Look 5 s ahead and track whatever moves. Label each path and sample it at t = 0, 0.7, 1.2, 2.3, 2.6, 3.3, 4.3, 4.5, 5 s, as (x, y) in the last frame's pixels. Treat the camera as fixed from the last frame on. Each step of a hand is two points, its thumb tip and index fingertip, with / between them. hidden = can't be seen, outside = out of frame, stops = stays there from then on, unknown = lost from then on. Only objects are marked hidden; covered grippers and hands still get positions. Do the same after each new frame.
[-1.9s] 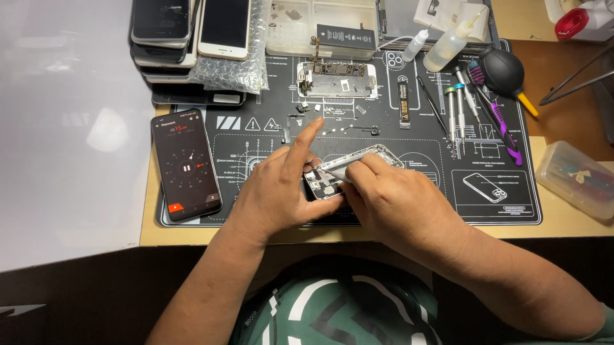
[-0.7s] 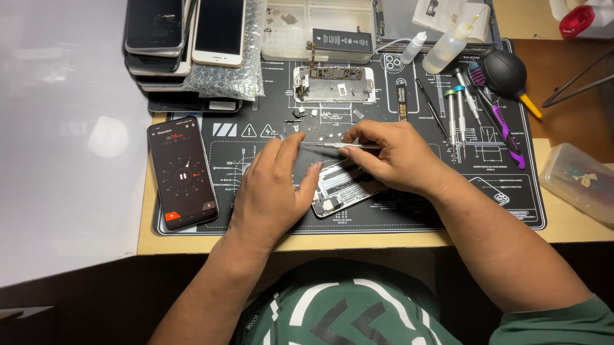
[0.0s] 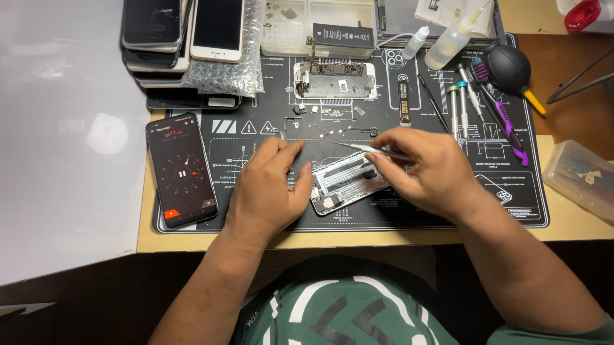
open silver phone rear housing: (351, 181) (354, 176) stops
silver screwdriver with red cap: (376, 150) (350, 185) (348, 185) (347, 185) (347, 187) (349, 183) (360, 183) (359, 183) (364, 186)
left hand: (309, 166)/(303, 144) (339, 210)/(321, 142) (339, 210)/(322, 141) (338, 210)/(319, 139) (338, 209)/(318, 138) (339, 208)/(318, 135) (342, 200)/(320, 138) (341, 203)/(321, 142) (340, 206)/(321, 142)
right hand: (376, 154)/(372, 147) (358, 195)/(357, 192) (356, 192)/(356, 192) (357, 194)/(370, 207) (354, 198)/(371, 200) (352, 193)/(378, 201) (353, 191)/(376, 197) (359, 189)/(376, 198) (363, 190)/(377, 198)

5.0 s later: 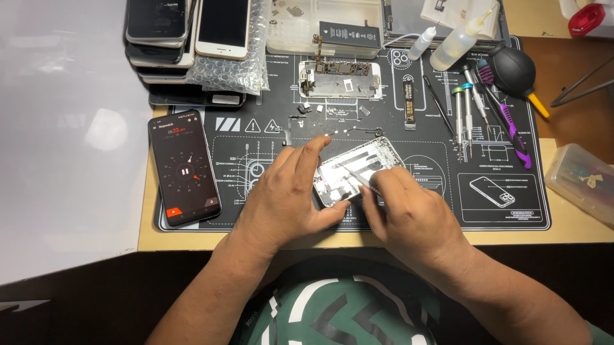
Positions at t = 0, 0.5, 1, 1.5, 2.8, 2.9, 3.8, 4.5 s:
silver screwdriver with red cap: (369, 186) (368, 163) (351, 160) (426, 116) (427, 102) stops
black tweezers: (437, 105) (437, 105) (437, 105) (437, 105) (432, 90) (429, 89) (365, 140) (365, 139)
left hand: (345, 205)/(327, 141) (297, 149)/(301, 128) (295, 158)/(310, 145) (350, 201)/(322, 146) (341, 207)/(328, 152) (341, 205)/(329, 155) (341, 197)/(320, 131) (340, 198)/(320, 132)
right hand: (368, 189)/(382, 198) (356, 163)/(363, 158) (342, 163)/(349, 158) (427, 125)/(433, 122) (449, 109)/(457, 110) (444, 106)/(449, 103) (364, 146)/(362, 133) (362, 148)/(362, 136)

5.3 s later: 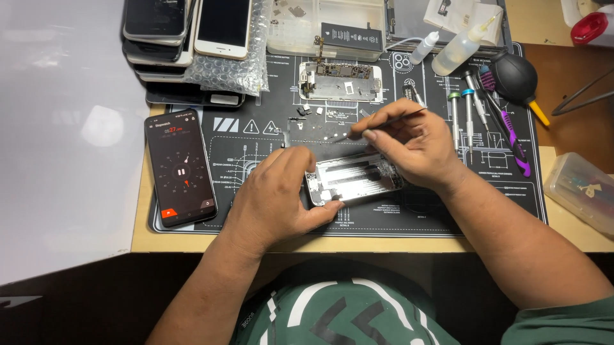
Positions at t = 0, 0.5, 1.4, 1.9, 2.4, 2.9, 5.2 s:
black tweezers: (374, 127) (364, 132) (356, 135) (361, 139) (405, 125) hidden hidden
left hand: (336, 202)/(308, 176) (339, 211)/(303, 194) (337, 206)/(305, 188) (340, 183)/(314, 131) (340, 182)/(308, 126) (324, 168)/(301, 119) (343, 209)/(325, 160)
right hand: (369, 137)/(373, 125) (362, 141)/(357, 131) (345, 141)/(336, 128) (347, 144)/(337, 132) (376, 130)/(368, 118) (431, 220)/(380, 217) outside/(510, 123)

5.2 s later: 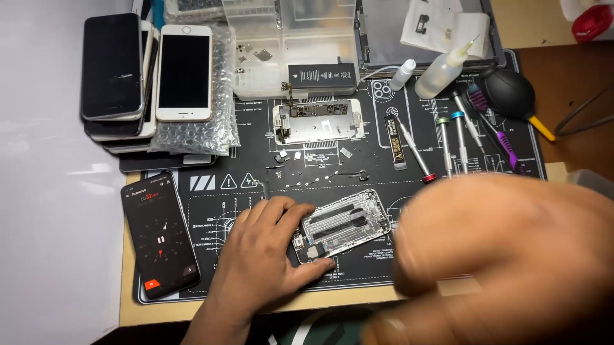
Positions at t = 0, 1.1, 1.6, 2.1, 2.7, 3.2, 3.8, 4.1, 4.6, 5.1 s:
open silver phone rear housing: (341, 226) (333, 223) (330, 228) (325, 225) (313, 215) (317, 223) (323, 226) (323, 228) (323, 229) (314, 231)
silver screwdriver with red cap: (413, 149) (413, 149) (413, 149) (413, 149) (413, 149) (413, 149) (413, 149) (412, 143) (426, 149) (378, 214)
black tweezers: hidden (400, 151) (381, 183) stops
left hand: (332, 262)/(309, 210) (328, 266)/(314, 191) (328, 265)/(304, 179) (306, 263)/(284, 170) (301, 225)/(283, 168) (298, 215)/(322, 193) (328, 254)/(326, 198) (327, 256)/(327, 196) (324, 251)/(320, 185) (316, 258)/(321, 215)
right hand: outside/(479, 228) (407, 163)/(409, 146) (374, 198)/(366, 180) (361, 206)/(343, 200) (339, 259)/(357, 241) (428, 147)/(424, 138) (442, 141)/(444, 126) (419, 137)/(424, 124) (452, 118)/(433, 113) (380, 197)/(370, 186)

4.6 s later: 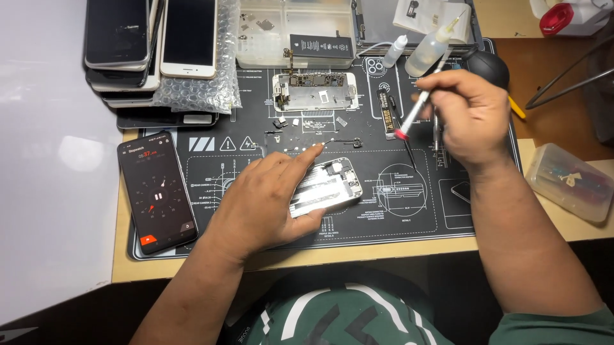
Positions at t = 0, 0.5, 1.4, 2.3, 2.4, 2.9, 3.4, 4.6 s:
silver screwdriver with red cap: (418, 104) (379, 149) (354, 153) (354, 168) (352, 168) (347, 170) (352, 164) (357, 156)
left hand: (319, 212)/(318, 148) (311, 218)/(317, 177) (311, 217)/(329, 172) stops
right hand: (438, 91)/(421, 86) (374, 158)/(365, 147) (361, 169)/(373, 134) (352, 177)/(367, 162) (351, 176)/(366, 161) (351, 179)/(360, 165) (361, 178)/(370, 144) (365, 173)/(381, 131)

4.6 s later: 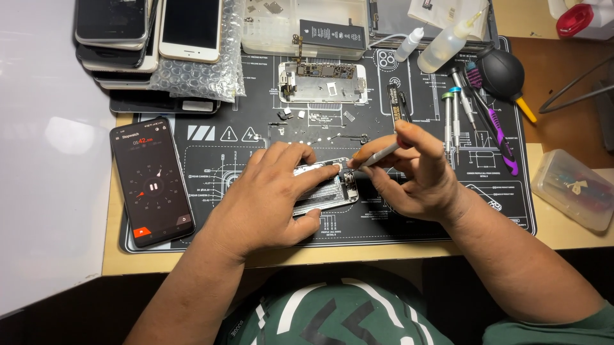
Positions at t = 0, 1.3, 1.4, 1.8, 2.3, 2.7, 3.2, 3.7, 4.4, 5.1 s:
silver screwdriver with red cap: (378, 156) (406, 108) (409, 105) (391, 103) (366, 117) (386, 147) (370, 159) (359, 178) (364, 170) (367, 166)
left hand: (317, 216)/(336, 168) (316, 215)/(335, 167) (316, 214)/(336, 169) (315, 215)/(323, 165) (313, 214)/(320, 170) (315, 215)/(332, 180) stops
right hand: (374, 171)/(398, 129) (379, 144)/(380, 123) (381, 142)/(382, 118) (363, 151)/(363, 116) (344, 163)/(345, 121) (374, 173)/(422, 124) (360, 177)/(385, 134) (348, 190)/(372, 178) (367, 180)/(379, 151) (364, 179)/(381, 146)

